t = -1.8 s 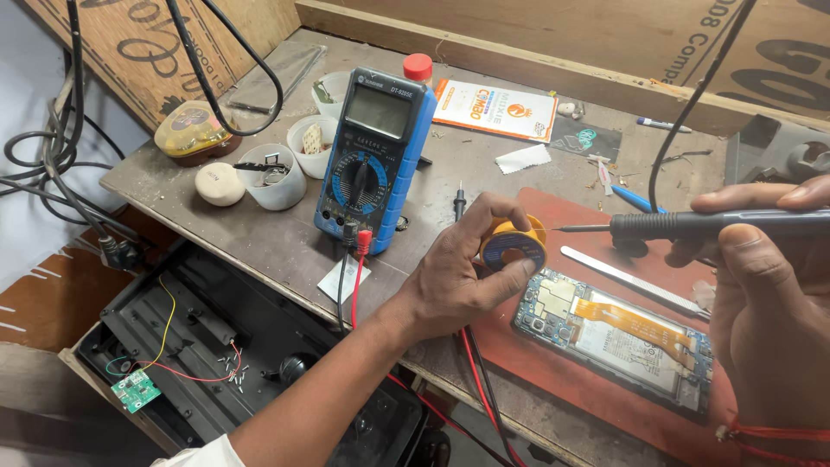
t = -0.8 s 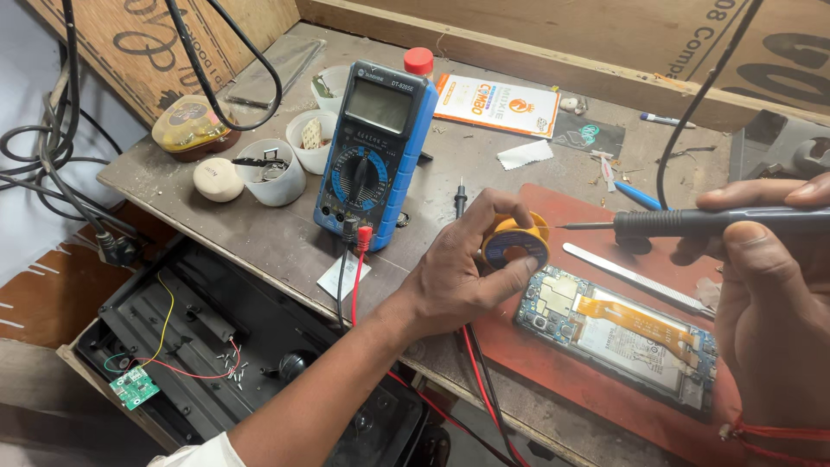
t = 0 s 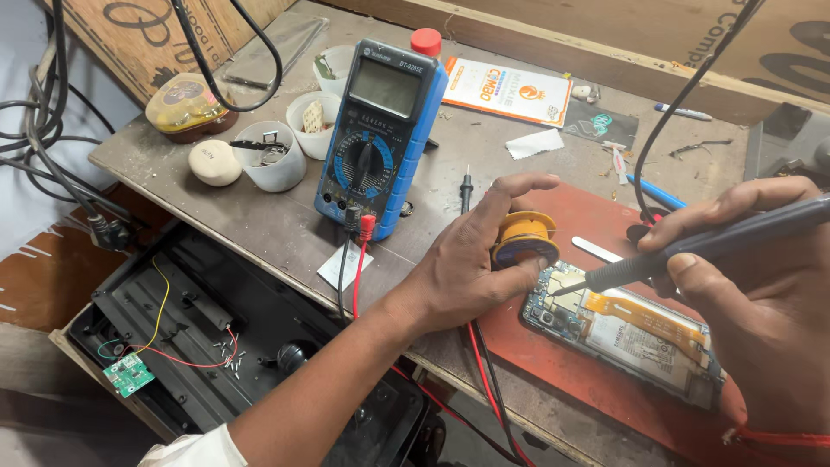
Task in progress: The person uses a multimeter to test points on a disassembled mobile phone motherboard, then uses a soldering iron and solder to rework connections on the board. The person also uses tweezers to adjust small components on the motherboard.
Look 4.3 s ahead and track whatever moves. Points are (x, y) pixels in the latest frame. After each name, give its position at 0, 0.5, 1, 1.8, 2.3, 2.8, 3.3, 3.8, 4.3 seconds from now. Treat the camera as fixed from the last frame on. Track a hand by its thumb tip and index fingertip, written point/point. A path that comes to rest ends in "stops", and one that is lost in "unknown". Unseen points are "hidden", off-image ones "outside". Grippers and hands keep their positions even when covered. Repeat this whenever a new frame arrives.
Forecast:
grey soldering iron: (707, 244) (712, 242) (721, 242) (727, 231) (775, 216) (776, 217) (764, 219) (760, 227) (732, 235)
left hand: (537, 268)/(548, 180) (534, 269)/(551, 184) (538, 270)/(553, 184) (539, 272)/(556, 191) (547, 263)/(540, 222) (543, 264)/(533, 225) (543, 268)/(534, 227) (544, 264)/(534, 217) (542, 270)/(536, 220)
right hand: (674, 263)/(722, 211) (675, 263)/(717, 209) (677, 261)/(723, 210) (700, 237)/(747, 201) (759, 223)/(812, 207) (767, 223)/(815, 209) (763, 223)/(817, 204) (749, 225)/(808, 197) (702, 236)/(757, 202)

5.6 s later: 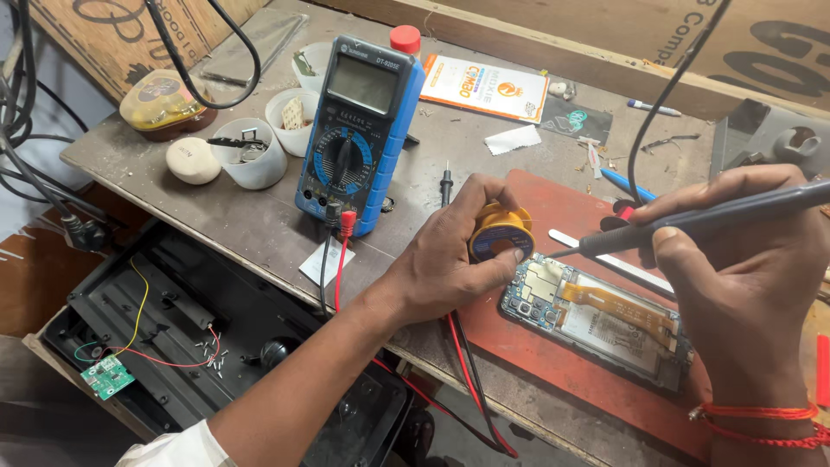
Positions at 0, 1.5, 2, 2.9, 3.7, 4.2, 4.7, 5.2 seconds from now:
grey soldering iron: (698, 222) (691, 228) (775, 209) outside outside outside outside outside
yellow solder wire spool: (502, 233) (503, 232) (491, 219) (506, 222) (508, 226) stops
left hand: (515, 257)/(508, 209) (518, 252)/(512, 206) (489, 233)/(515, 200) (515, 240)/(521, 204) (522, 242)/(520, 200) (522, 246)/(520, 205) stops
right hand: (664, 229)/(713, 193) (650, 238)/(694, 196) (752, 198)/(769, 156) outside/(811, 364) outside outside outside outside

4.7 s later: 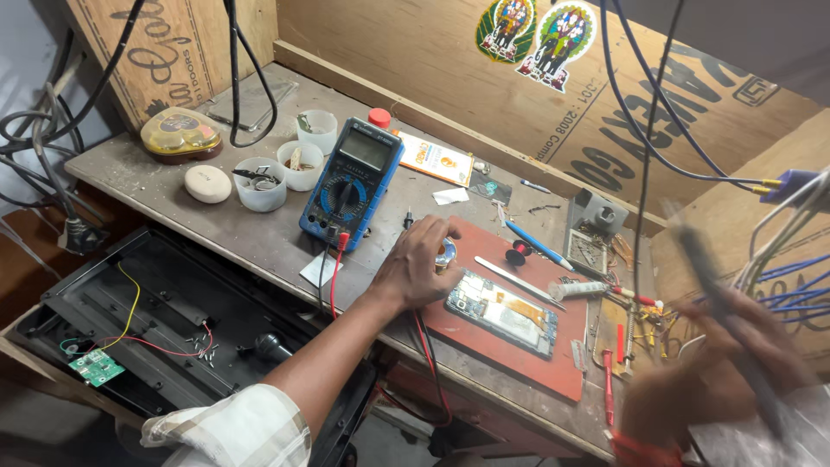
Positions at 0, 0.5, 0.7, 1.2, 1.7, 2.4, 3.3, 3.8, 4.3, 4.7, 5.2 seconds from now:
grey soldering iron: (720, 305) (661, 233) (648, 236) (642, 219) (629, 214) (641, 219) (635, 226) stops
metal tweezers: (519, 282) (519, 282) (519, 282) (519, 282) (519, 282) (519, 282) (519, 282) (519, 282) (511, 274) (578, 273) (552, 260)
left hand: (453, 265)/(453, 238) (454, 266)/(452, 240) (455, 267)/(453, 240) (455, 267)/(454, 240) (453, 267)/(454, 240) (454, 267)/(454, 240) (455, 268)/(454, 240) (455, 267)/(455, 239) (455, 265)/(455, 240) (453, 263)/(455, 239) (449, 277)/(459, 255)
right hand: (715, 322)/(711, 314) (680, 240)/(689, 236) (666, 237)/(673, 231) (646, 213)/(643, 204) (637, 204)/(640, 201) (656, 208)/(656, 211) (625, 227)/(639, 236) (528, 277)/(525, 266) (534, 281)/(532, 280) (556, 281)/(551, 268) (531, 275)/(528, 260)

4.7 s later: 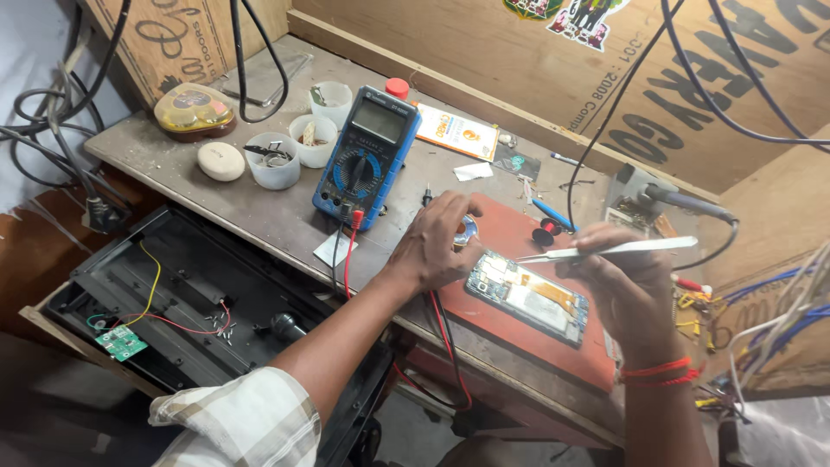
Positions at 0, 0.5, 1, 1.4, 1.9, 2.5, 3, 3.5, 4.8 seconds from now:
metal tweezers: (610, 249) (586, 232) (597, 226) (592, 229) (576, 235) (555, 247) (564, 244) (574, 233) (567, 226)
left hand: (473, 239)/(475, 213) (468, 254)/(479, 230) (481, 322)/(496, 244) (482, 313)/(486, 252) (472, 266)/(475, 233) (462, 306)/(482, 250) (461, 277)/(480, 245) (453, 235)/(469, 223) (447, 227)/(457, 216)
right hand: (585, 258)/(579, 243) (557, 252)/(554, 236) (557, 248)/(551, 244) (558, 249)/(555, 245) (542, 265)/(537, 260) (534, 282)/(533, 269) (544, 280)/(541, 268) (552, 261)/(547, 254) (552, 243)/(549, 241)

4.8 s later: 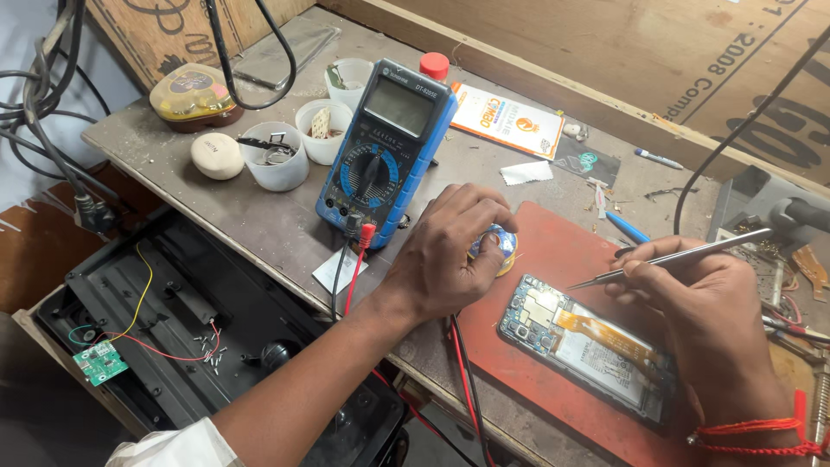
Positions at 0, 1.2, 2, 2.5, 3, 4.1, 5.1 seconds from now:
metal tweezers: (669, 258) (758, 259) (671, 271) (670, 265) (676, 265) stops
left hand: (488, 242)/(503, 228) (507, 311)/(521, 268) (507, 311)/(511, 282) (512, 320)/(512, 279) (508, 314)/(511, 279) (501, 341)/(526, 272) (498, 296)/(506, 280)
right hand: (634, 267)/(628, 264) (714, 258)/(703, 257) (628, 282)/(619, 276) (629, 278)/(622, 275) (632, 279)/(625, 272) stops

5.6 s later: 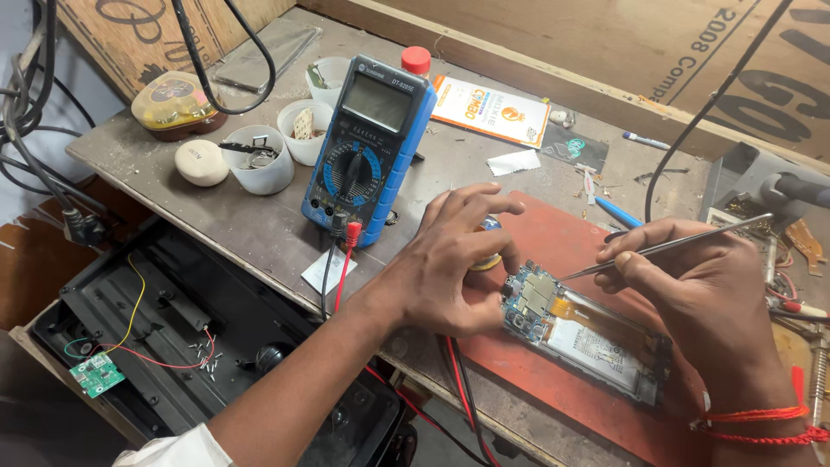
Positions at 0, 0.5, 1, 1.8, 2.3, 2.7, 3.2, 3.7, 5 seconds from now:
metal tweezers: (664, 246) (664, 247) (666, 245) (726, 233) (736, 230) (708, 228) (736, 222) (744, 223) (725, 238)
phone motherboard: (532, 301) (533, 301) (531, 299) (541, 295) (575, 284) (595, 277) (598, 312) (602, 327) (524, 302)
left hand: (494, 304)/(503, 271) (506, 332)/(515, 270) (506, 335)/(520, 276) (515, 326)/(527, 265) (562, 322)/(580, 240) (591, 318)/(598, 226) (605, 363)/(638, 259) (602, 371)/(647, 274) (493, 341)/(535, 251)
right hand: (623, 262)/(614, 256) (624, 262)/(615, 256) (622, 260)/(614, 254) (666, 237)/(656, 235) (687, 222)/(681, 228) (711, 223)/(695, 219) (732, 221)/(721, 216) (731, 221)/(730, 215) (666, 241)/(664, 239)

